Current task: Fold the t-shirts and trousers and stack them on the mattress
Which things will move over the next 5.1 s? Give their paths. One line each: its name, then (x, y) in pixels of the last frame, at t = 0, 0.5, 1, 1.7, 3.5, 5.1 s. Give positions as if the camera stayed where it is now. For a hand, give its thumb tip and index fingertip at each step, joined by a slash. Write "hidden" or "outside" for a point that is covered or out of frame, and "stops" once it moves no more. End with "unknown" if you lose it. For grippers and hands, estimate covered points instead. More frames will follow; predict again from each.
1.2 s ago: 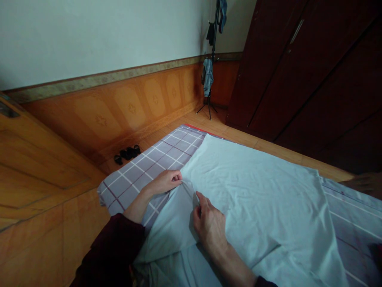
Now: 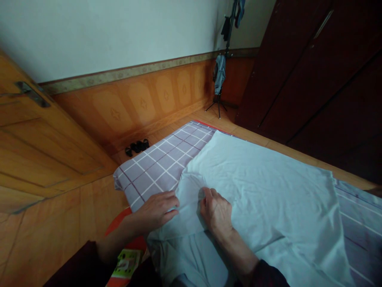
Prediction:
pale mint t-shirt: (254, 207) (253, 206) (249, 210) (236, 227) (238, 242) (246, 195)
left hand: (177, 211)/(177, 211) (196, 206)/(200, 182) (193, 220)/(196, 187) (158, 272)/(169, 266) (163, 238)/(177, 252) (234, 184)/(239, 181)
right hand: (208, 199)/(203, 195) (198, 197)/(197, 182) (193, 199)/(195, 183) outside outside (335, 264)/(342, 269)

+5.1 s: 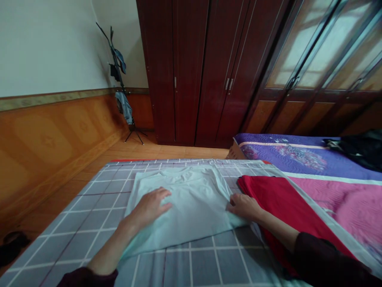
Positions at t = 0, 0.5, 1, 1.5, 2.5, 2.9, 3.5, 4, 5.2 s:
pale mint t-shirt: (182, 205) (182, 204) (185, 238) (183, 231) (184, 224) (183, 232) stops
left hand: (169, 205)/(171, 199) (130, 251)/(147, 244) (136, 268)/(144, 267) (159, 189)/(160, 186) (165, 190)/(167, 190) (187, 211)/(184, 191) (152, 203)/(148, 189) (163, 213)/(162, 196) (180, 238)/(181, 211)
right hand: (230, 206)/(233, 206) (252, 220)/(249, 223) (260, 249)/(250, 236) (203, 187)/(201, 183) (194, 187)/(192, 187) (185, 198)/(184, 185) (186, 196)/(188, 181) (181, 206)/(182, 187) (188, 266)/(185, 232)

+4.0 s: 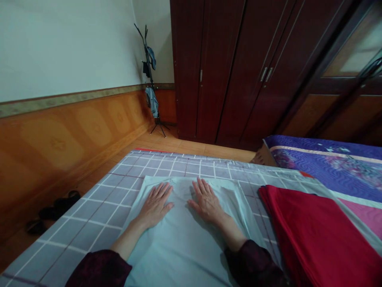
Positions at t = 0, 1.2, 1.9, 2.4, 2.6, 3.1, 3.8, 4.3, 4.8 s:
left hand: (172, 204)/(173, 188) (184, 232)/(188, 206) (143, 224)/(145, 202) (153, 207)/(153, 190) (177, 247)/(182, 215) (176, 286)/(184, 238) (156, 265)/(164, 231) (157, 251)/(165, 223) (140, 200)/(141, 189)
right hand: (190, 202)/(193, 184) (188, 262)/(189, 228) (224, 267)/(227, 233) (233, 265)/(232, 236) (212, 272)/(212, 240) outside/(208, 261) (251, 284)/(254, 251) (254, 271)/(258, 246) (254, 249)/(263, 248)

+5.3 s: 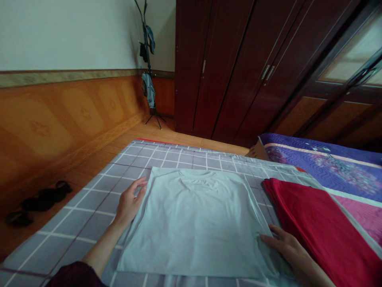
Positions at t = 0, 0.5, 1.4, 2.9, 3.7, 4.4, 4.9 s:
pale mint t-shirt: (194, 218) (185, 218) (172, 216) (171, 213) (172, 213) (173, 227) (172, 225)
left hand: (146, 186)/(145, 178) (145, 182)/(156, 182) (152, 198)/(154, 177) (139, 245)/(141, 206) (125, 256)/(126, 229) (136, 231)/(136, 210) (150, 178)/(150, 181)

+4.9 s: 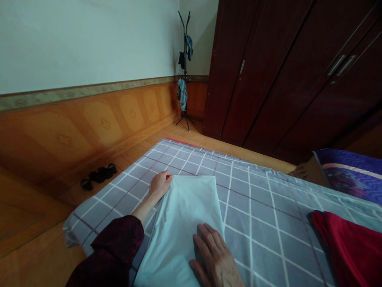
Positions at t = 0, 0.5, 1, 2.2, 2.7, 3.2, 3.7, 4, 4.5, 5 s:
left hand: (171, 176)/(171, 179) (175, 182)/(172, 174) (177, 183)/(178, 173) (224, 207)/(224, 187) (225, 195)/(223, 178) (229, 200)/(227, 181) (201, 190)/(200, 174) (195, 194)/(196, 178) (178, 206)/(176, 187) (180, 229)/(180, 201)
right hand: (196, 261)/(194, 238) (195, 258)/(196, 228) (195, 262)/(196, 229) (191, 267)/(194, 230) (186, 281)/(192, 234) (187, 285)/(191, 234) (187, 283)/(192, 234) (187, 283)/(192, 233) (191, 278)/(193, 234) (196, 233)/(203, 207)

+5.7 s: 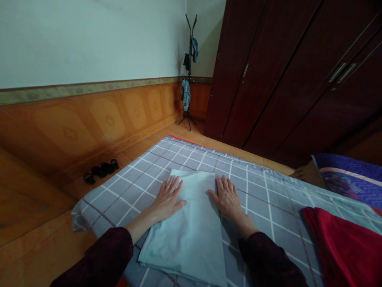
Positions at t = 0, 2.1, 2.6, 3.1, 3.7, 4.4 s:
pale mint t-shirt: (188, 222) (185, 221) (188, 210) (207, 213) outside outside
left hand: (188, 204)/(185, 184) (191, 175)/(190, 172) (197, 176)/(192, 177) (208, 182)/(204, 180) (365, 207)/(340, 195) (376, 233)/(379, 232)

